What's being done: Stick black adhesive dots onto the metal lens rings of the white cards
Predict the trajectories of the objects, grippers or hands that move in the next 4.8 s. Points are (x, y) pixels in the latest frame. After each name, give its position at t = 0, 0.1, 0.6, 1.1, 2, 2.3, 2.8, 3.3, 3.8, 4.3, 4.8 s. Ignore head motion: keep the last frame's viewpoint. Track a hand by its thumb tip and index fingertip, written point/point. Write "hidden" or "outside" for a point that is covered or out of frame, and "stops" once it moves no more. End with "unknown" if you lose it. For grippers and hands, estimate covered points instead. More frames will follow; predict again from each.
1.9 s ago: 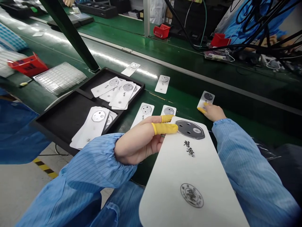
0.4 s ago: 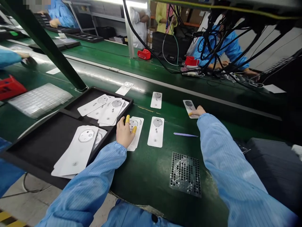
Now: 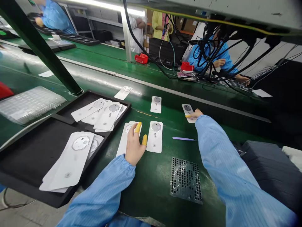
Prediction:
white card with metal lens ring: (189, 113) (184, 117) (150, 147) (172, 187) (172, 187) (164, 177) (176, 187) stops
clear sheet of black adhesive dots: (186, 180) (186, 180) (186, 180) (179, 174) (182, 173) (183, 173) (191, 162) stops
left hand: (144, 135)/(141, 124) (144, 136)/(141, 126) (151, 143)/(147, 129) (183, 179)/(180, 183) (176, 182)/(175, 187) (165, 175)/(156, 147) (179, 192)/(178, 176) (177, 193)/(177, 177) (178, 197)/(176, 182) (179, 180)/(175, 168) (181, 178)/(178, 184)

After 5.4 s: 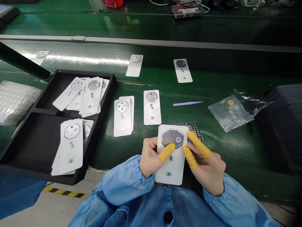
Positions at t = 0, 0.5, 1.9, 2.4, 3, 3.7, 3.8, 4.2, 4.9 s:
white card with metal lens ring: (171, 155) (151, 140) (164, 153) (178, 161) (178, 161) (174, 163) (174, 163) (169, 160) (127, 117)
white card with metal lens ring: (183, 71) (183, 71) (183, 71) (183, 71) (183, 71) (183, 71) (183, 71) (183, 71) (208, 70)
clear sheet of black adhesive dots: (192, 131) (185, 140) (187, 137) (188, 128) stops
left hand: (178, 146)/(174, 151) (155, 129)/(152, 123) (165, 150)/(160, 131) (180, 160)/(179, 156) (182, 163)/(179, 147) (177, 146)/(170, 161) (177, 144)/(172, 158) (166, 136)/(163, 150) (123, 106)/(116, 99)
right hand: (185, 150)/(186, 141) (185, 149)/(186, 133) (189, 139)/(186, 137) (183, 153)/(180, 145) (183, 157)/(175, 143) (183, 152)/(188, 138) (183, 151)/(188, 137) (181, 150)/(184, 135) (197, 81)/(207, 77)

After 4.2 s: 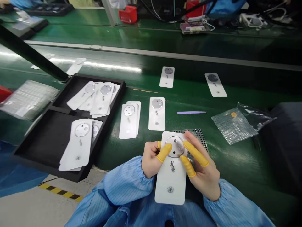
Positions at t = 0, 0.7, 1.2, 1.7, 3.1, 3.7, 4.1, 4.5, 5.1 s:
white card with metal lens ring: (172, 167) (133, 121) (134, 118) (132, 120) stops
white card with metal lens ring: (216, 84) (213, 82) (215, 83) (212, 81) (170, 157) (170, 157) (155, 150) (174, 160) (175, 156)
clear sheet of black adhesive dots: (194, 137) (194, 137) (194, 137) (194, 137) (190, 149) (187, 151) (184, 152) (192, 141) (192, 141)
left hand: (172, 143)/(167, 156) (131, 111)/(125, 103) (141, 116)/(139, 106) (163, 132)/(155, 113) (175, 156)/(177, 158) (169, 156)/(170, 163) (162, 150)/(156, 130) (178, 164)/(172, 141) unknown
right hand: (185, 158)/(189, 143) (202, 92)/(212, 89) (215, 87)/(218, 88) (212, 74)/(213, 79) (184, 156)/(180, 147) (181, 153)/(178, 149) (187, 150)/(184, 147) (183, 159)/(178, 147) (182, 167)/(181, 152)

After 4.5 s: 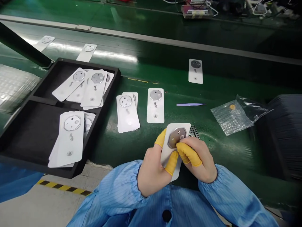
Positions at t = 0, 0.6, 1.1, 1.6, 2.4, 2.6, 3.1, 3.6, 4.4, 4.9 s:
white card with metal lens ring: (174, 151) (176, 148) (164, 139) (162, 146) (172, 154) (172, 154) (175, 153) (177, 156) (179, 159) (179, 160)
clear sheet of black adhesive dots: (193, 132) (193, 132) (193, 132) (190, 145) (186, 129) (186, 131) (187, 126) stops
right hand: (183, 150)/(179, 138) (182, 158)/(183, 144) (186, 153)/(187, 137) (186, 150)/(184, 142) (189, 151)/(180, 145) (183, 146)/(179, 142) (188, 150)/(183, 141) (191, 157)/(179, 145) (188, 161)/(184, 146) (185, 163)/(181, 144)

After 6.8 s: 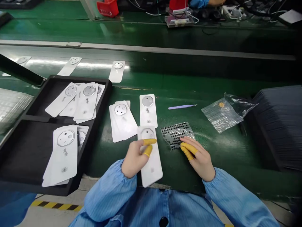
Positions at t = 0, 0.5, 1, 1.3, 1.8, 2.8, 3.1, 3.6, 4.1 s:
white card with metal lens ring: (150, 156) (166, 161) (166, 161) (153, 157) (166, 161) (165, 154) (149, 157) (168, 161) (168, 161)
clear sheet of black adhesive dots: (178, 136) (178, 142) (179, 139) (178, 141) (183, 137) (183, 137) (181, 139) (177, 141) (181, 142)
left hand: (155, 144)/(155, 140) (175, 150)/(176, 150) (172, 153)/(174, 154) (160, 151)/(157, 136) (167, 162)/(169, 147) (162, 153)/(157, 135) (150, 147)/(154, 142) (171, 152)/(174, 147) (169, 153)/(173, 148)
right hand: (185, 151)/(181, 143) (182, 154)/(177, 147) (176, 150)/(171, 146) (179, 146)/(177, 144) (179, 161)/(174, 150) (173, 161)/(171, 145) (180, 149)/(177, 139) (179, 152)/(174, 147) (173, 146)/(170, 143)

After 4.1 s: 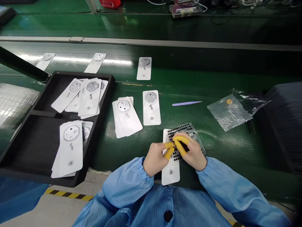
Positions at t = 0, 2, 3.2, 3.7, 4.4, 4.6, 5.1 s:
white card with metal lens ring: (170, 158) (120, 116) stops
white card with metal lens ring: (144, 68) (144, 68) (162, 65) (172, 137) (172, 141) (172, 141) (169, 152)
clear sheet of black adhesive dots: (185, 139) hidden (191, 138) (200, 141) (192, 134) stops
left hand: (172, 150)/(176, 145) (122, 117)/(114, 105) (167, 61)/(162, 61) (175, 140)/(172, 140) (177, 148)/(179, 148) (176, 147)/(178, 147) (170, 159)/(161, 136)
right hand: (177, 143)/(173, 140) (119, 115)/(125, 101) (196, 142)/(194, 136) (202, 145)/(199, 135) (183, 147)/(178, 140) (181, 146)/(176, 141) (187, 145)/(185, 140)

